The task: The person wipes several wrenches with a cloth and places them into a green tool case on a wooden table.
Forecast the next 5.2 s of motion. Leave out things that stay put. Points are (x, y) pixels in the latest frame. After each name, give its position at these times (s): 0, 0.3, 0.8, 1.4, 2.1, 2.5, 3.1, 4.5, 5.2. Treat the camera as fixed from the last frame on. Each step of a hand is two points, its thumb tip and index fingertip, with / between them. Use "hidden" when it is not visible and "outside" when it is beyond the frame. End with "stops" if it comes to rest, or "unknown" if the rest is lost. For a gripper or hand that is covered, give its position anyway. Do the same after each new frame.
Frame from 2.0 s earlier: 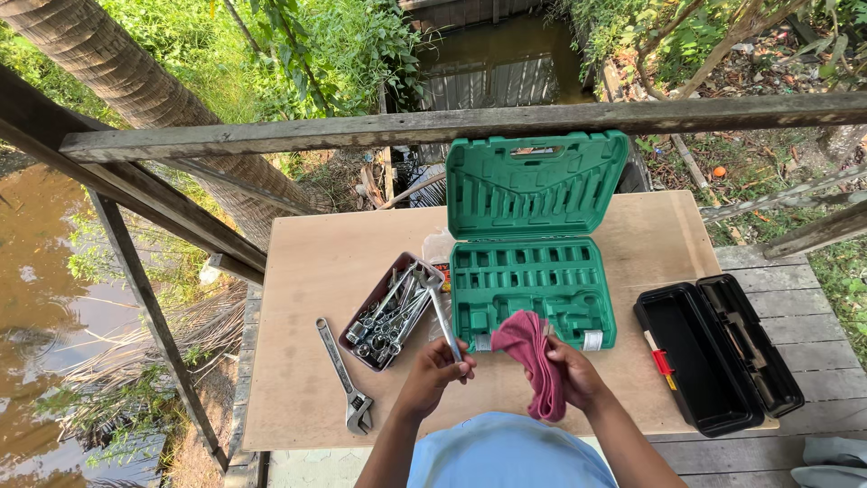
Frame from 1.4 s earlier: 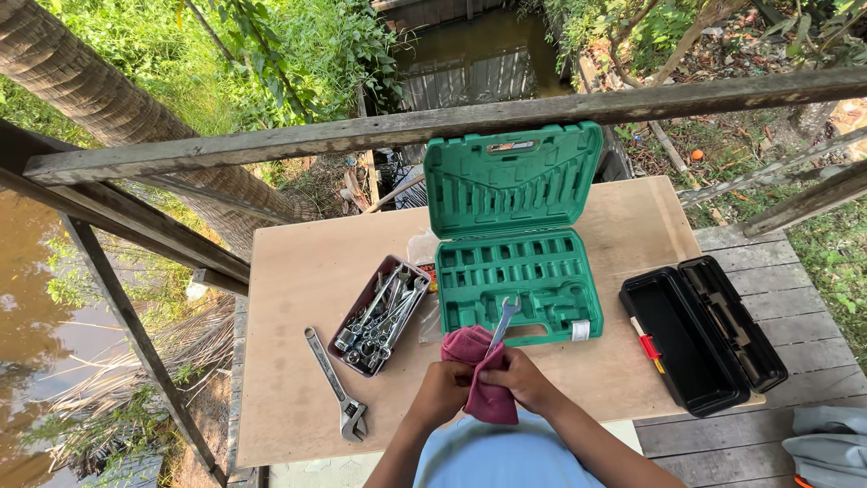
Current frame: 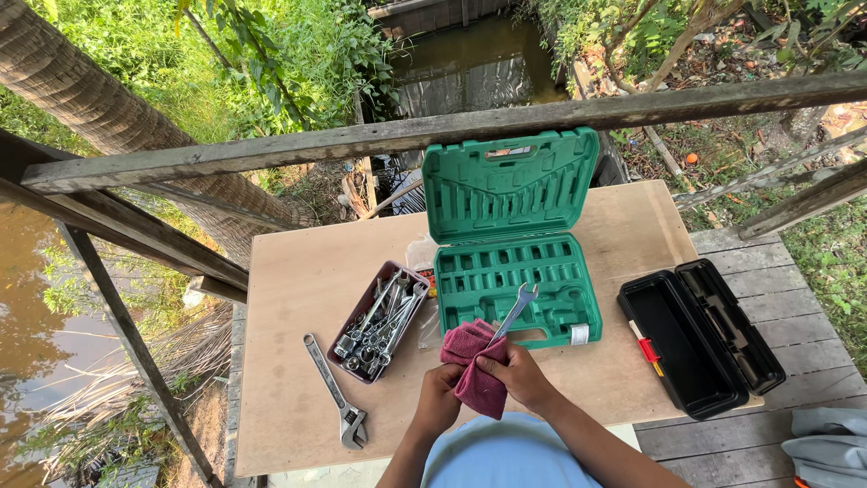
pink cloth: (475, 366) (496, 345) (514, 326) (472, 364) (500, 344) (509, 345) (493, 363) (483, 353) (486, 345)
silver combination wrench: (504, 327) (500, 346) (503, 337) (507, 331) (499, 360) (438, 334) (445, 329) (477, 341) (492, 359)
left hand: (475, 379)/(474, 381) (472, 388)/(469, 397) (461, 376)/(463, 384) (463, 368)/(479, 371) (473, 409)/(484, 396) (453, 385)/(445, 378) (490, 378)/(468, 355) (471, 363)/(464, 398) (477, 372)/(471, 405)
right hand: (480, 360)/(475, 353) (505, 332)/(497, 327) (523, 312)/(518, 304) (478, 370)/(474, 358) (515, 339)/(507, 332) (522, 349)/(510, 335) (505, 353)/(490, 346) (532, 337)/(507, 324) (502, 333)/(499, 320)

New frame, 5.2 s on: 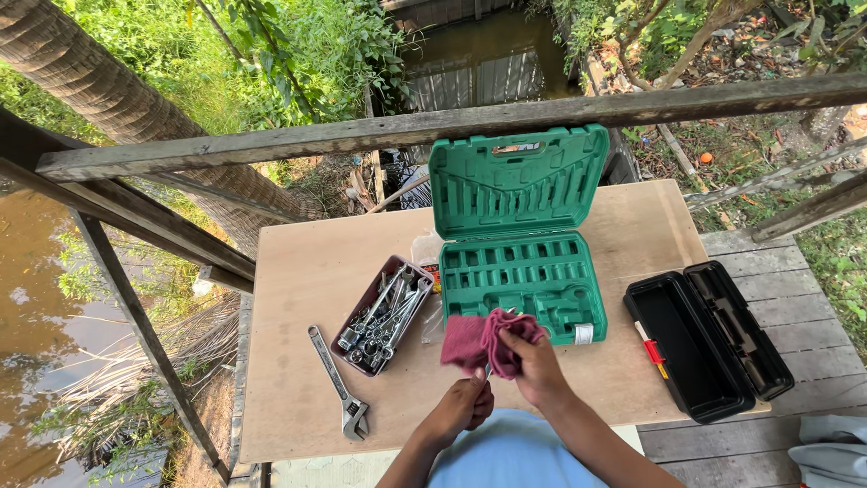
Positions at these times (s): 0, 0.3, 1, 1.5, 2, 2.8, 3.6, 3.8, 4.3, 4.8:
pink cloth: (488, 342) (514, 329) (515, 377) (477, 391) (492, 330) (520, 366) (524, 401) (517, 396) (502, 390) (508, 375)
silver combination wrench: (494, 355) (502, 355) (455, 370) (467, 355) (507, 323) (474, 333) (481, 361) (480, 350) (481, 345) (502, 329)
left hand: (479, 369)/(472, 401) (479, 372)/(469, 408) (422, 346)/(420, 361) (457, 310)/(467, 320) (483, 365)/(484, 370) (428, 329)/(431, 324) (445, 337)/(450, 329) (443, 319)/(449, 302) (454, 309)/(457, 296) (482, 302)/(487, 286)
right hand: (504, 330)/(501, 317) (526, 318)/(524, 307) (509, 372)/(507, 356) (476, 398)/(465, 380) (507, 323)/(508, 313) (531, 367)/(519, 338) (526, 384)/(508, 377) (513, 384)/(502, 373) (500, 371)/(493, 364) (516, 350)/(508, 347)

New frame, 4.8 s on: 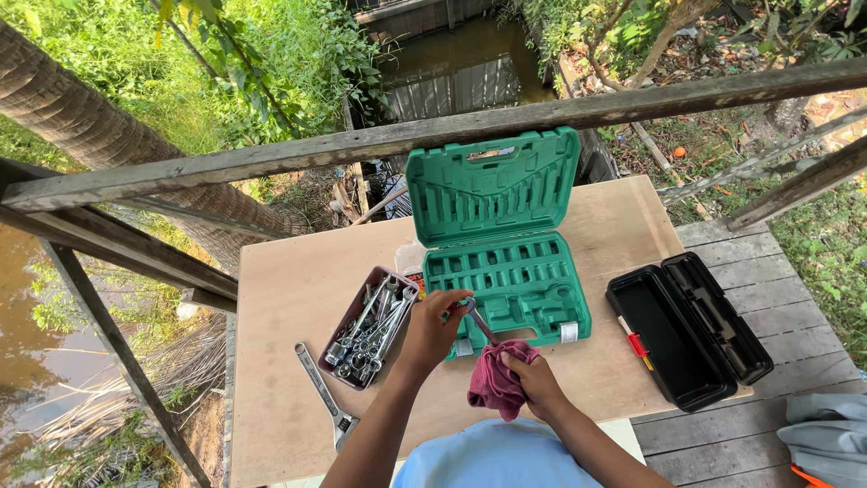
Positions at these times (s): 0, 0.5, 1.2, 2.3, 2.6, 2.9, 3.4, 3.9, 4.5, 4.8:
pink cloth: (497, 380) (523, 344) (526, 276) (538, 286) (539, 337) (538, 365) (540, 398) (546, 423) (550, 359) (544, 326)
silver combination wrench: (488, 333) (522, 299) (531, 232) (545, 247) (521, 300) (519, 322) (518, 352) (525, 374) (543, 300) (541, 272)
green tool case: (494, 243) (494, 243) (494, 243) (490, 255) (494, 251) (493, 263) (498, 283) (497, 306) (499, 324) (493, 329)
left hand: (466, 308)/(469, 293) (508, 271)/(507, 257) (524, 218)/(517, 197) (492, 342)/(488, 318) (473, 374)/(480, 346) (460, 383)/(474, 369) (455, 415)/(473, 401) (474, 437)/(477, 419) (480, 446)/(484, 443) (494, 377)/(493, 372)
right hand: (503, 354)/(495, 352) (530, 323)/(523, 322) (533, 255)/(529, 258) (547, 270)/(542, 269) (533, 320)/(526, 323) (529, 345)/(523, 345) (532, 377)/(525, 378) (538, 404)/(531, 406) (552, 338)/(548, 337) (544, 291)/(542, 294)

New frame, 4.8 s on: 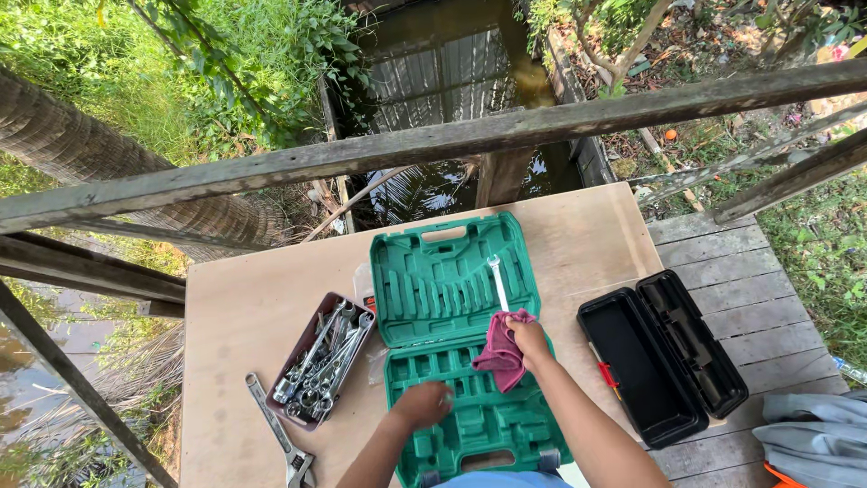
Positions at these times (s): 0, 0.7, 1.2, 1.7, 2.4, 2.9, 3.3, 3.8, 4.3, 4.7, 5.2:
pink cloth: (503, 350) (503, 339) (502, 334) (497, 330) (486, 299) (485, 287) (485, 277) (484, 269) (488, 267) (493, 292) (486, 294)
silver combination wrench: (501, 291) (490, 276) (487, 272) (487, 268) (482, 258) stops
left hand: (449, 406)/(449, 399) (482, 316)/(492, 289) (480, 316)/(487, 292) (477, 320)/(481, 294) (457, 353)/(453, 311) stops
right hand: (504, 313)/(502, 315) (493, 298)/(498, 305) (490, 298)/(489, 302) (491, 297)/(501, 299) (486, 268)/(495, 264) (482, 259)/(491, 253) (479, 249)/(490, 243) (471, 243)/(481, 236) (475, 247)/(487, 239) (483, 268)/(496, 259) (483, 268)/(492, 259)

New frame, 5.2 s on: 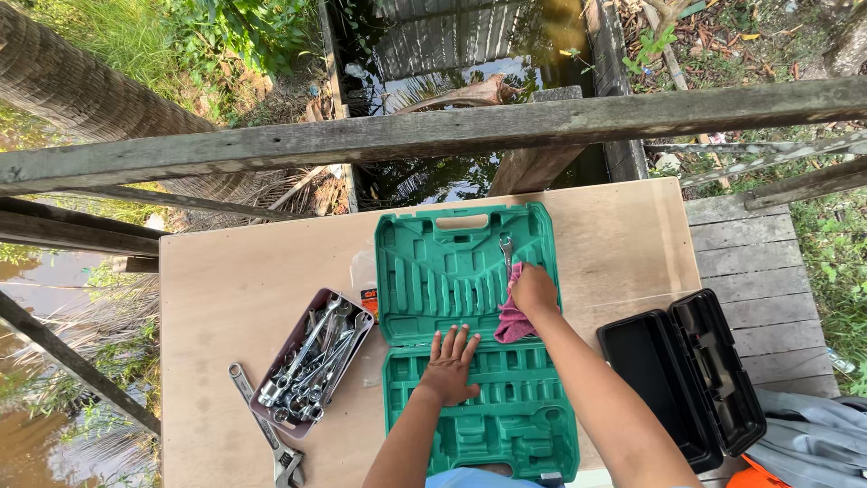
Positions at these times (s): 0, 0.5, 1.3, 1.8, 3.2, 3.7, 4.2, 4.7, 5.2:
pink cloth: (513, 313) (526, 263) (523, 306) (532, 359) outside outside (472, 478) (474, 480) (471, 470)
silver combination wrench: (511, 274) (512, 281) (514, 279) (516, 290) stops
silver combination wrench: hidden hidden hidden hidden hidden hidden hidden (347, 377) (344, 400)
left hand: (478, 391)/(475, 334) (477, 392)/(475, 334) (480, 393)/(479, 334) (470, 403)/(468, 359) outside outside (317, 421)/(315, 410) (335, 414)/(329, 395) (341, 442)/(341, 426)
right hand: (512, 282)/(523, 272) (526, 241)/(531, 230) (516, 296)/(512, 286) (529, 360)/(524, 343) (446, 480)/(465, 425) outside/(408, 483) (472, 475)/(470, 461) (472, 479)/(472, 465) (476, 465)/(472, 451)

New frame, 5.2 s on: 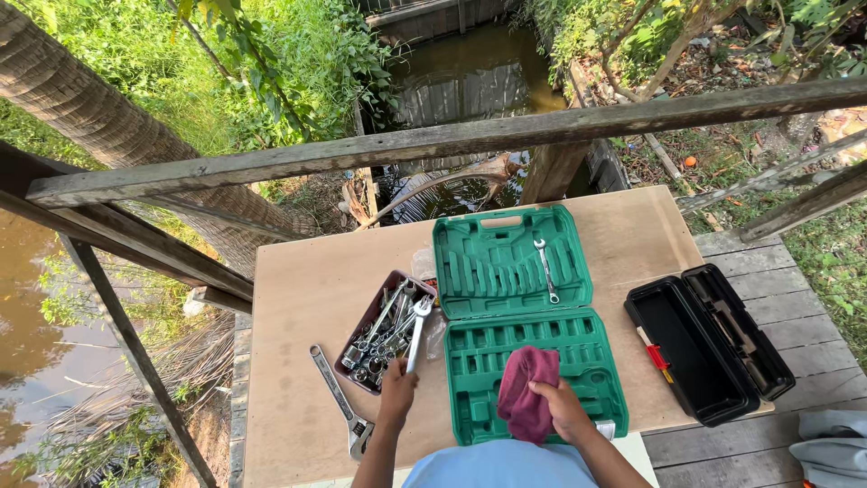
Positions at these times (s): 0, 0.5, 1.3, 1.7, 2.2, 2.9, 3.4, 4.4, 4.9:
pink cloth: (527, 389) (492, 361) (497, 365) (502, 362) (537, 338) (509, 361) (539, 332) (506, 354) (522, 332)
silver combination wrench: (416, 338) (506, 373) (501, 361) (513, 364) (519, 371) (516, 363) (512, 365) (526, 352) (513, 359)
left hand: (414, 372)/(414, 361) (490, 403)/(490, 402) (488, 397)/(493, 390) (502, 409)/(507, 408) (499, 407)/(503, 406) (495, 408)/(499, 413) (484, 400)/(482, 410) (499, 400)/(501, 405) (485, 401)/(488, 407)
right hand: (531, 381)/(526, 375) (553, 339)/(496, 338) (527, 361)/(509, 356) (523, 345)/(512, 338) (563, 322)/(560, 314) (531, 348)/(530, 333) (555, 326)/(558, 312) (536, 348)/(531, 337) (546, 319)/(542, 307)

